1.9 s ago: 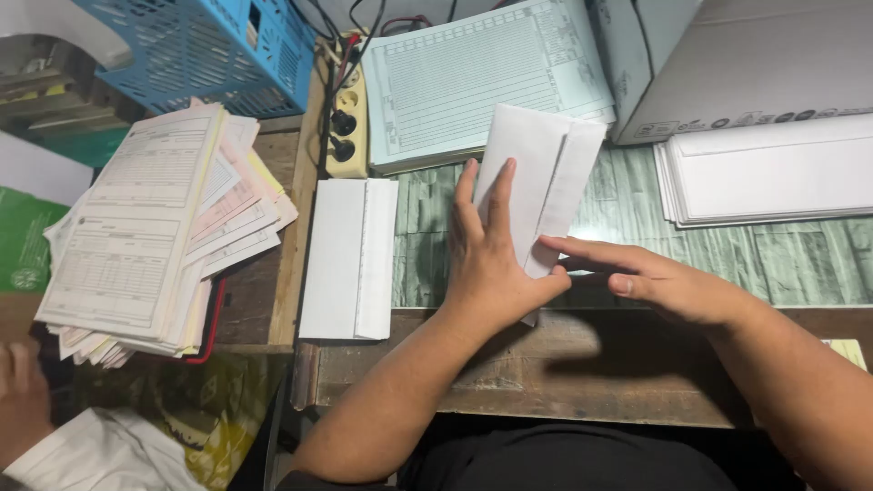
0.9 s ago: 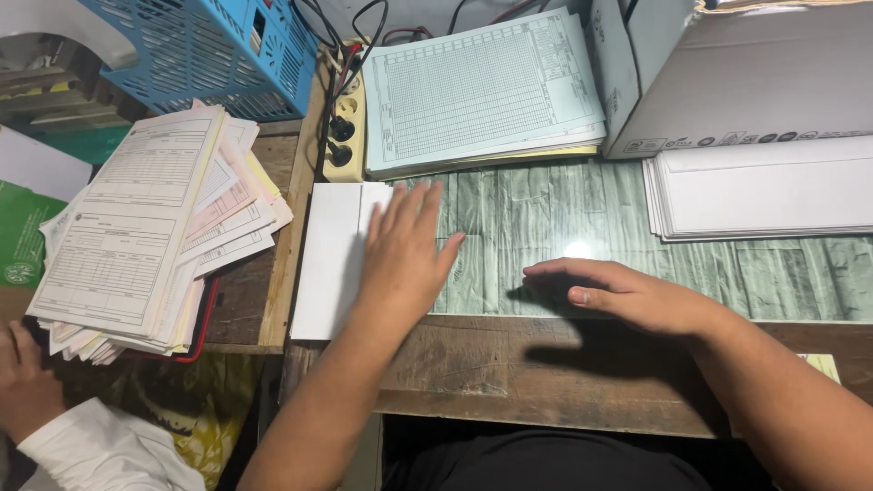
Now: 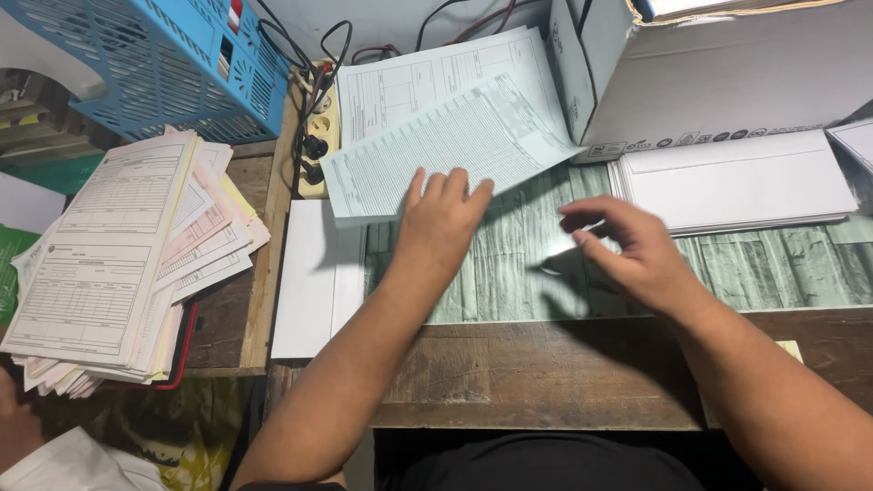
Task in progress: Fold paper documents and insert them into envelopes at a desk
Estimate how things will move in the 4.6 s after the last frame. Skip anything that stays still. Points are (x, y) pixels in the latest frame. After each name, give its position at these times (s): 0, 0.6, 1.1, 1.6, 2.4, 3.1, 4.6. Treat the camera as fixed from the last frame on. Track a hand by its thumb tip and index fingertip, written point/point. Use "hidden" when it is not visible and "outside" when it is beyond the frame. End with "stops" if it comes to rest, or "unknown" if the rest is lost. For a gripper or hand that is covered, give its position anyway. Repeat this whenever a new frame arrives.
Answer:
pale green printed form: (450, 150) (533, 390) (474, 308) (504, 277) (487, 262) (479, 263) (479, 264)
left hand: (471, 206)/(488, 187) (500, 393)/(559, 417) (444, 177)/(466, 145) (504, 301)/(512, 257) (510, 285)/(499, 228) (499, 300)/(491, 224) (504, 299)/(491, 224)
right hand: (576, 242)/(560, 213) (617, 371)/(542, 292) (591, 243)/(586, 207) (610, 205)/(627, 159) (556, 269)/(533, 244) (536, 299)/(527, 252) (530, 298)/(520, 252)

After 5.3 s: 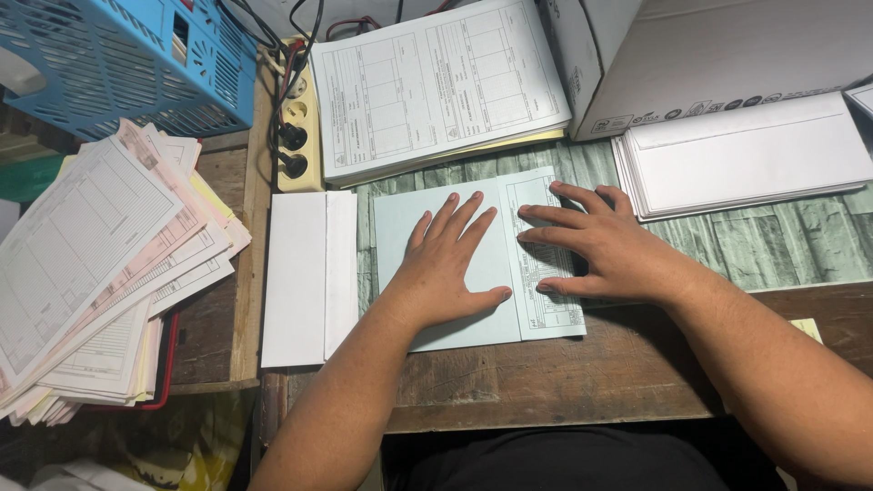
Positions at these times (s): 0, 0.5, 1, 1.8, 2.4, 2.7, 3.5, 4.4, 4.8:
right hand: (536, 290)/(522, 241) (539, 291)/(525, 240) (537, 291)/(523, 240) (536, 292)/(522, 241) (536, 295)/(522, 242) (534, 295)/(523, 234) (539, 277)/(544, 209) (541, 248)/(545, 187) (581, 320)/(569, 276)

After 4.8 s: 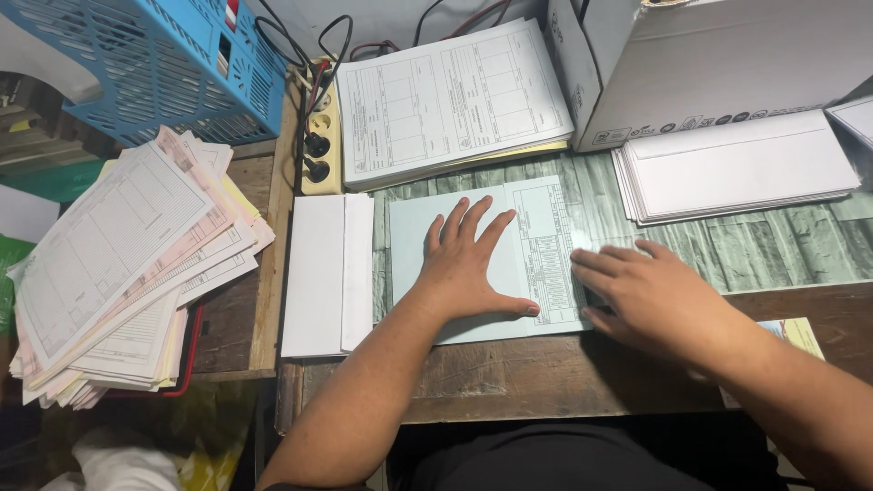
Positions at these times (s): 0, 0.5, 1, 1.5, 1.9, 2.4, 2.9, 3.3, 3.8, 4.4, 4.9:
pale green printed form: (484, 261) (490, 258) (490, 258) (489, 258) (492, 254) (538, 211) (543, 247) (519, 250) (523, 250) (507, 250) (507, 249)
left hand: (537, 316)/(512, 214) (539, 313)/(514, 213) (539, 312)/(514, 213) (538, 312)/(511, 210) (536, 307)/(505, 188) (475, 288)/(412, 181) (499, 275)/(503, 253) (535, 317)/(531, 247) (513, 284)/(510, 239) (519, 280)/(507, 214) (519, 281)/(507, 217)
right hand: (586, 314)/(575, 274) (570, 256)/(560, 216) (528, 224)/(553, 167) (535, 248)/(550, 175) (565, 258)/(593, 173) (603, 225)/(616, 227) (621, 248)/(598, 243) (578, 259)/(592, 180) (568, 265)/(545, 244) (550, 266)/(532, 227) (557, 278)/(550, 221)

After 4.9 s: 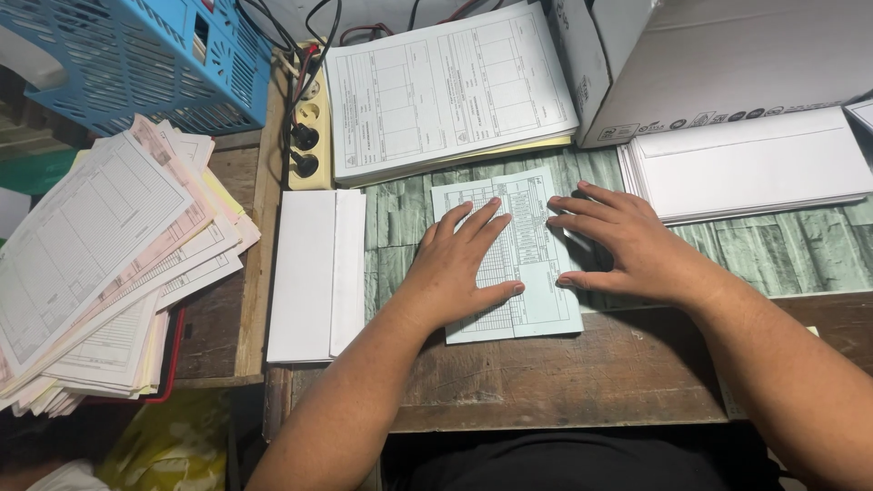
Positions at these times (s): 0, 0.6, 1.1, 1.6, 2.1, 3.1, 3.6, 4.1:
pale green printed form: (505, 254) (506, 255) (505, 256) (501, 254) (508, 254) (525, 251) (503, 253) (531, 250)
left hand: (517, 288)/(505, 219) (521, 290)/(507, 218) (528, 309)/(507, 218) (527, 333)/(507, 211) (531, 339)/(509, 210) (418, 207)/(428, 195) (462, 237)/(430, 196) (514, 257)/(521, 239)
right hand: (556, 285)/(551, 224) (554, 289)/(554, 226) (541, 258)/(543, 197) (600, 430)/(572, 319) (535, 259)/(543, 193) (571, 253)/(566, 244) (556, 268)/(543, 254) (570, 265)/(546, 252)

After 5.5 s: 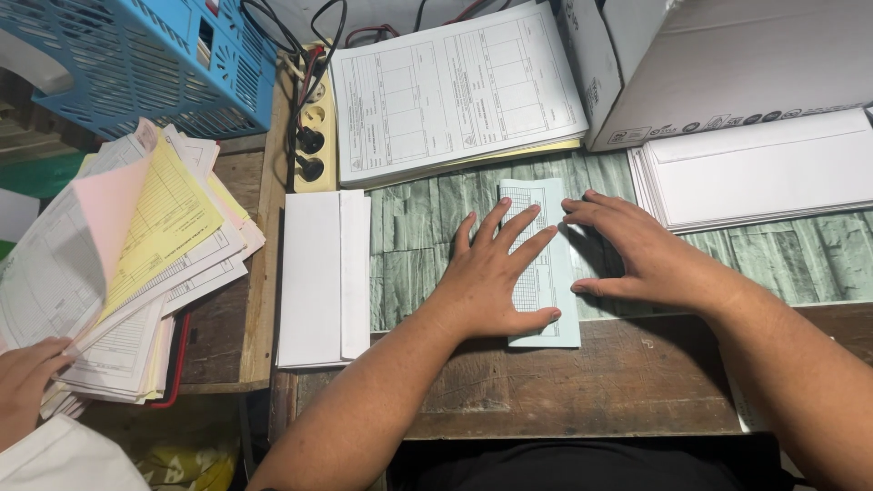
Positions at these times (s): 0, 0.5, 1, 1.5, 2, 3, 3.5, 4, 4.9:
pale green printed form: (539, 262) (539, 262) (540, 262) (540, 262) (540, 262) (541, 267) (539, 270) (538, 267) (615, 329)
white envelope with patterned flap: (764, 166) (764, 166) (764, 166) (764, 166) (764, 166) (764, 166) (764, 166) (761, 175) (556, 236)
left hand: (556, 318)/(554, 227) (559, 317)/(555, 226) (561, 317)/(557, 227) (559, 320)/(554, 232) (564, 322)/(533, 216) outside/(528, 391) (594, 318)/(589, 256) (564, 285)/(571, 259) (568, 289)/(565, 288)
right hand: (577, 294)/(562, 220) (578, 295)/(565, 221) (578, 295)/(562, 221) (560, 304)/(552, 216) (557, 303)/(554, 219) (566, 305)/(556, 214) (624, 278)/(608, 221) (780, 222)/(760, 199) (597, 268)/(598, 177)

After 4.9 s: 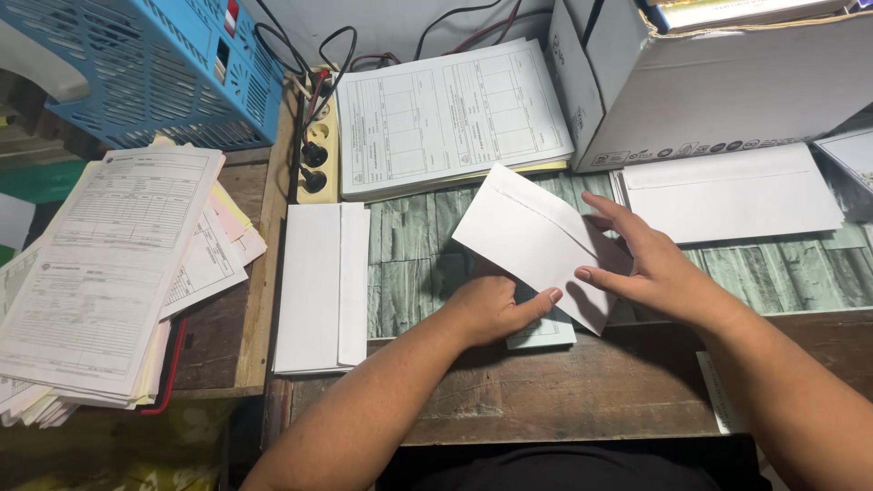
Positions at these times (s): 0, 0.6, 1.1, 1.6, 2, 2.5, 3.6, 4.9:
pale green printed form: (540, 325) (540, 325) (540, 325) (540, 325) (540, 325) (540, 325) (594, 283) (561, 287)
white envelope with patterned flap: (543, 245) (536, 222) (529, 223) (522, 239) (524, 259) (523, 250) (488, 240) (486, 241)
left hand: (555, 293)/(552, 296) (477, 251)/(544, 215) (495, 244)/(478, 197) (494, 258)/(458, 180) (556, 300)/(463, 185) (536, 282)/(461, 176) (486, 245)/(438, 177) (490, 247)/(439, 178)
right hand: (581, 274)/(581, 193) (564, 234)/(545, 215) (558, 244)/(546, 220) (550, 251)/(541, 232) (546, 276)/(535, 266) (544, 269)/(539, 263) (563, 292)/(540, 271) (566, 289)/(535, 254)

